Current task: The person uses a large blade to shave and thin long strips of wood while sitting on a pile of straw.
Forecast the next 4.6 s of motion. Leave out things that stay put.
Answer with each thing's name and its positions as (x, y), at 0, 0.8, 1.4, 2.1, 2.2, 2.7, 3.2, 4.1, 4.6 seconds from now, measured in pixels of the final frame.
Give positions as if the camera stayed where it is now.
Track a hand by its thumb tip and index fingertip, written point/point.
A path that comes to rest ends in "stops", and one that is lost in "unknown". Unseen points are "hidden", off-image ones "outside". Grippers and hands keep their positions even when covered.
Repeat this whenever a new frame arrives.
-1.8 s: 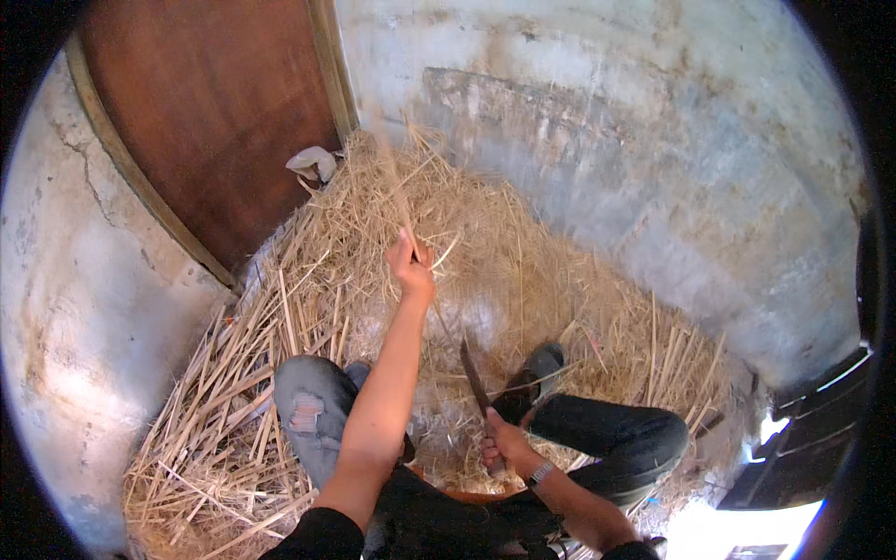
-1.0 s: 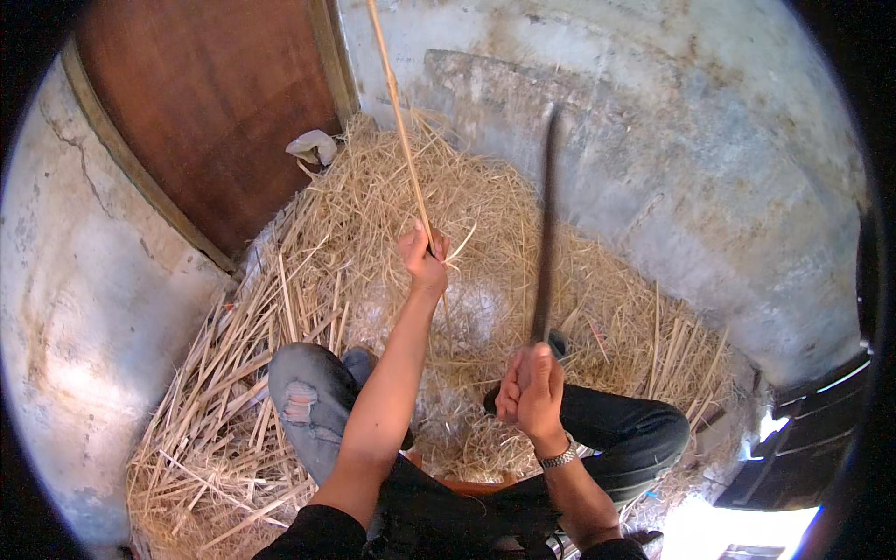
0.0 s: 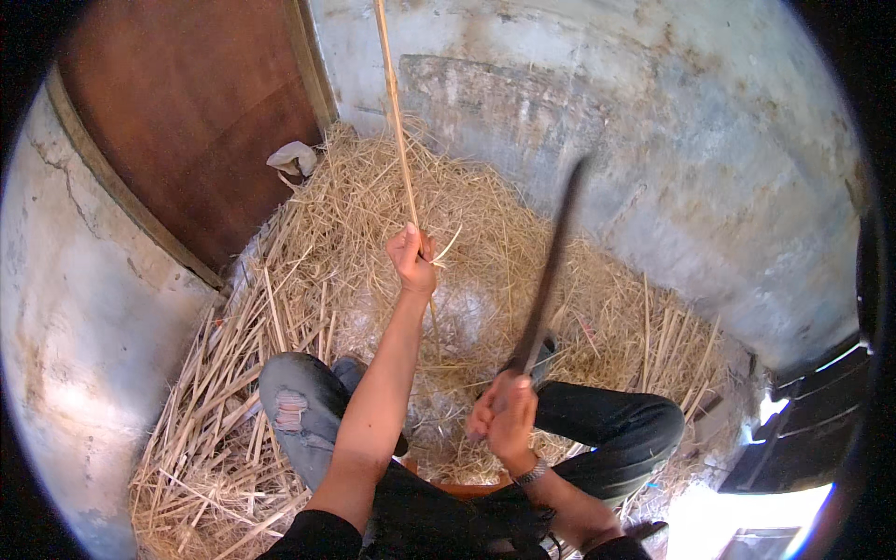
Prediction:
long bamboo strip: (409, 189) (410, 197) (373, 203) (401, 195) (409, 193) (444, 198) (378, 200) (367, 201) (346, 201)
large dark machete: (542, 308) (454, 348) (450, 352) (473, 337) (456, 357) (484, 341) (474, 321) (461, 307) (449, 324)
left hand: (407, 224)/(421, 253) (407, 231)/(419, 264) (382, 233)/(396, 251) (400, 230)/(413, 254) (400, 231)/(414, 255) (427, 246)/(437, 271) (377, 236)/(398, 263) (366, 240)/(386, 261) (351, 246)/(373, 264)
right hand: (518, 378)/(488, 404) (472, 378)/(454, 410) (474, 380)/(463, 417) (507, 372)/(483, 401) (486, 382)/(472, 417) (499, 379)/(484, 415) (499, 367)/(478, 403) (481, 351)/(466, 390) (468, 368)/(458, 405)

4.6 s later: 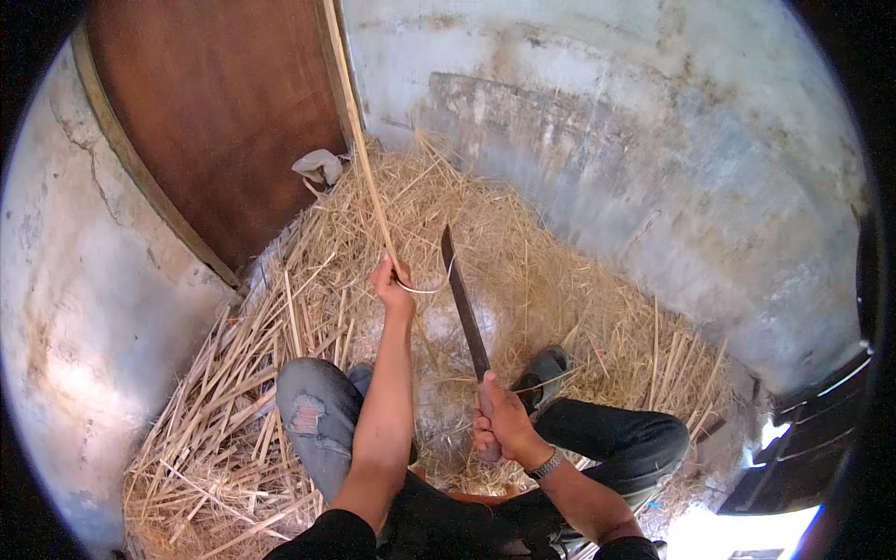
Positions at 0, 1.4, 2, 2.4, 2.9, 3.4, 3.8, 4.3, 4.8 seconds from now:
long bamboo strip: (378, 210) (355, 218) (314, 287) (402, 221) (402, 221) (352, 227) (346, 228) (396, 215) (401, 216)
large dark machete: (473, 336) (456, 363) (512, 302) (482, 336) (525, 304) (519, 313) (471, 376) (473, 370) (490, 380)
left hand: (381, 255)/(401, 274) (383, 242)/(390, 267) (370, 288)/(378, 302) (402, 244)/(410, 264) (418, 251)/(424, 273) (387, 261)/(394, 280) (385, 263)/(395, 273) (408, 248)/(419, 264) (409, 249)/(422, 262)
right hand: (489, 379)/(477, 414) (473, 396)/(466, 427) (519, 363)/(495, 396) (503, 384)/(487, 415) (530, 371)/(507, 400) (529, 374)/(508, 408) (493, 408)/(487, 438) (495, 398)/(485, 433) (502, 401)/(494, 435)

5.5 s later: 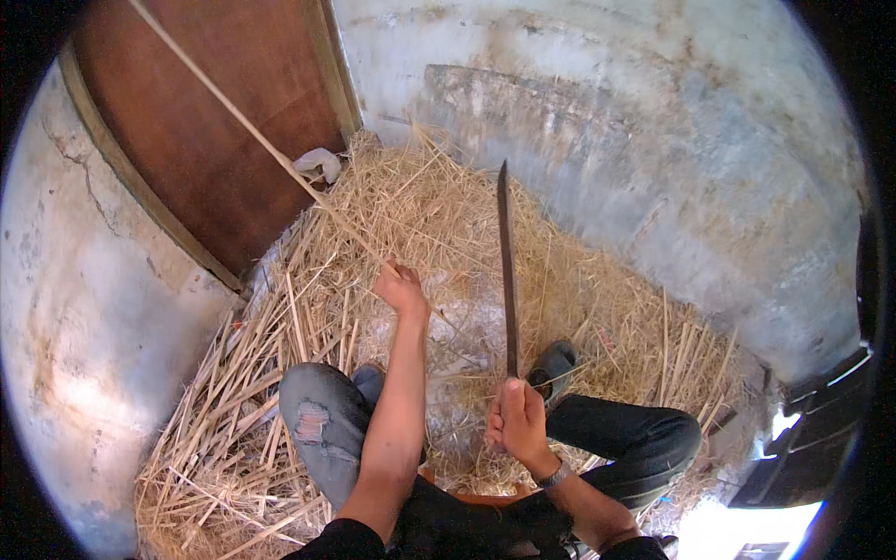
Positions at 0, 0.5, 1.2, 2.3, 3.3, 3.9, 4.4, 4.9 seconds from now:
long bamboo strip: (343, 221) (417, 215) (400, 213) (385, 214) (378, 193) (395, 199) (408, 200) (404, 202)
large dark machete: (510, 308) (490, 366) (508, 323) (539, 333) (471, 380) stops
left hand: (385, 260)/(398, 272) (418, 249)/(434, 264) (408, 249)/(420, 258) (405, 249)/(416, 275) (367, 197)/(395, 222) (380, 198)/(412, 229) (393, 205)/(419, 233) (392, 199)/(413, 235)
right hand: (514, 384)/(500, 411) (512, 387)/(501, 421) (509, 398)/(498, 425) (539, 386)/(524, 411) (492, 409)/(485, 434) (484, 419)/(486, 445) stops

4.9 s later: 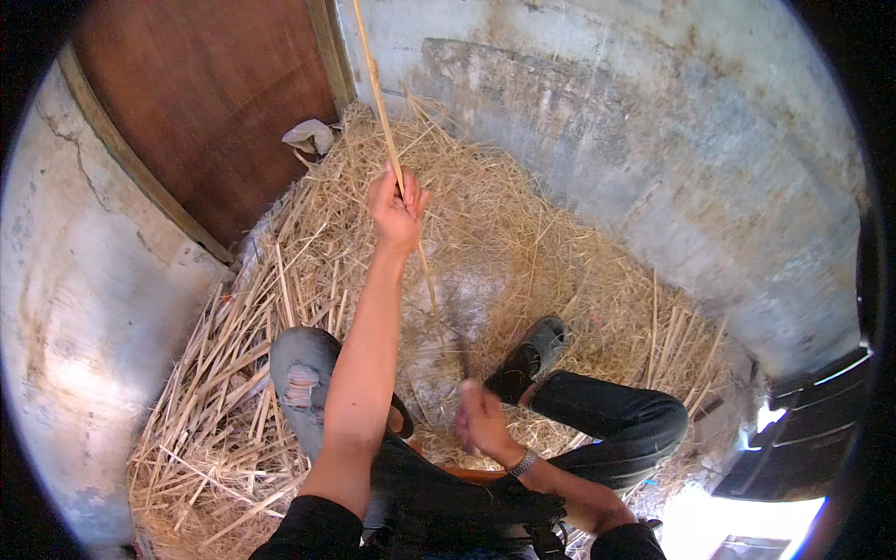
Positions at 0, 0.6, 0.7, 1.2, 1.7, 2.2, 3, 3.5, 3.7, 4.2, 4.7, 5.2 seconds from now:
long bamboo strip: (396, 165) (384, 171) (381, 171) (230, 233) (256, 351) (266, 336) (315, 346) (337, 336) (339, 334) (384, 376) (387, 359) (405, 333)
large dark machete: (461, 350) (517, 279) (478, 331) (448, 337) (454, 283) (570, 257) (578, 203) (594, 229) (596, 245) (588, 236) (462, 335) (355, 343)
left hand: (384, 162)/(404, 198) (376, 174)/(402, 205) (371, 178)/(398, 208) (246, 236)/(292, 254) (137, 365)/(182, 408) (96, 422)/(126, 449) (135, 420)/(164, 443) (173, 387)/(179, 389) (228, 390)/(257, 358) (365, 406)/(362, 381) (381, 386)/(378, 385) (389, 367)/(395, 369)
right hand: (478, 389)/(471, 413) (501, 351)/(481, 374) (477, 379)/(467, 399) (449, 388)/(457, 396) (469, 333)/(483, 336) (549, 288)/(544, 293) (522, 225)/(542, 241) (554, 241)/(562, 254) (559, 254)/(554, 258) (551, 252)/(546, 268) (496, 336)/(491, 345) (427, 382)/(455, 359)

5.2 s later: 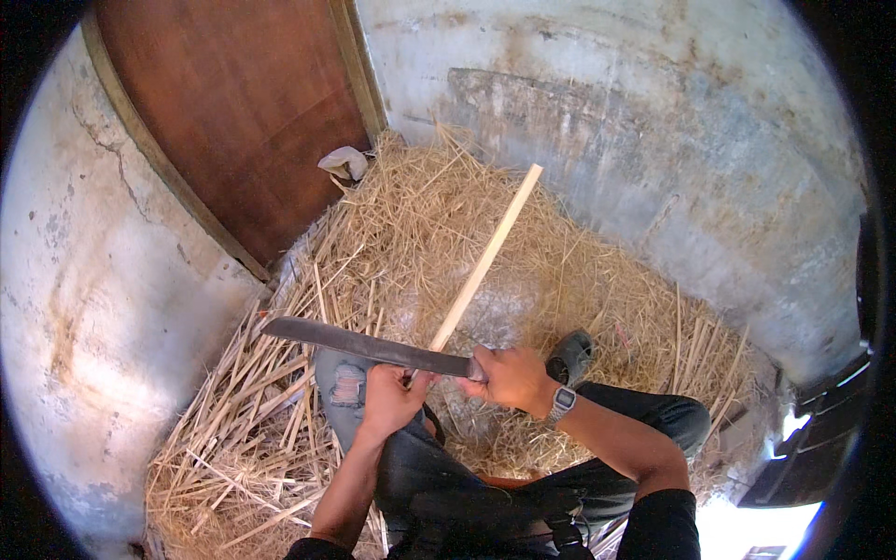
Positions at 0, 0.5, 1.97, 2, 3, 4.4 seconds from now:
long bamboo strip: (441, 339) (429, 379) (439, 368) (432, 371) (432, 408) (455, 376)
large dark machete: (392, 353) (634, 179) (636, 396) stops
small pink-handled knife: hidden hidden (622, 459) (619, 459) (613, 453) (593, 319)
left hand: (426, 371)/(431, 372) (414, 402)/(415, 404) (424, 396)/(424, 383) (417, 398)/(418, 384) (418, 438)/(422, 423) (443, 397)/(442, 388)
right hand: (460, 385)/(486, 364) (640, 219)/(646, 243) (605, 456)/(626, 457) (603, 456)/(623, 457) (604, 457)/(612, 460) (594, 329)/(599, 321)

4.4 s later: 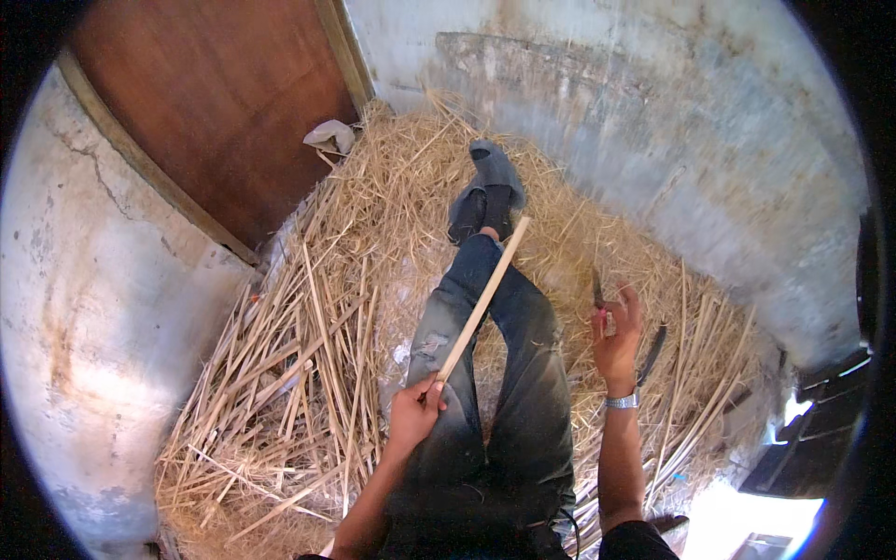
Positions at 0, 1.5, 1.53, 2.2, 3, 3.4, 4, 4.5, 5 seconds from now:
long bamboo strip: (451, 363) (459, 369) (461, 369) (449, 375) (442, 373) (437, 376) (441, 370) stops
small pink-handled knife: (599, 301) (494, 348) (492, 351) (504, 313) (457, 368) (477, 320) (511, 280) (528, 239) (480, 320)
left hand: (439, 385)/(437, 375) (452, 387)/(449, 379) (453, 387)/(451, 380) (441, 394)/(443, 394) (433, 393)/(437, 389) (429, 396)/(435, 390) (427, 386)/(434, 393) (435, 391)/(440, 389) (439, 390)/(444, 390)
right hand: (600, 311)/(606, 303) (490, 356)/(502, 358) (486, 360)/(499, 362) (504, 329)/(517, 339) (460, 357)/(479, 369) (481, 316)/(499, 331) (517, 289)/(522, 298) (531, 253)/(529, 235) (497, 318)/(490, 300)

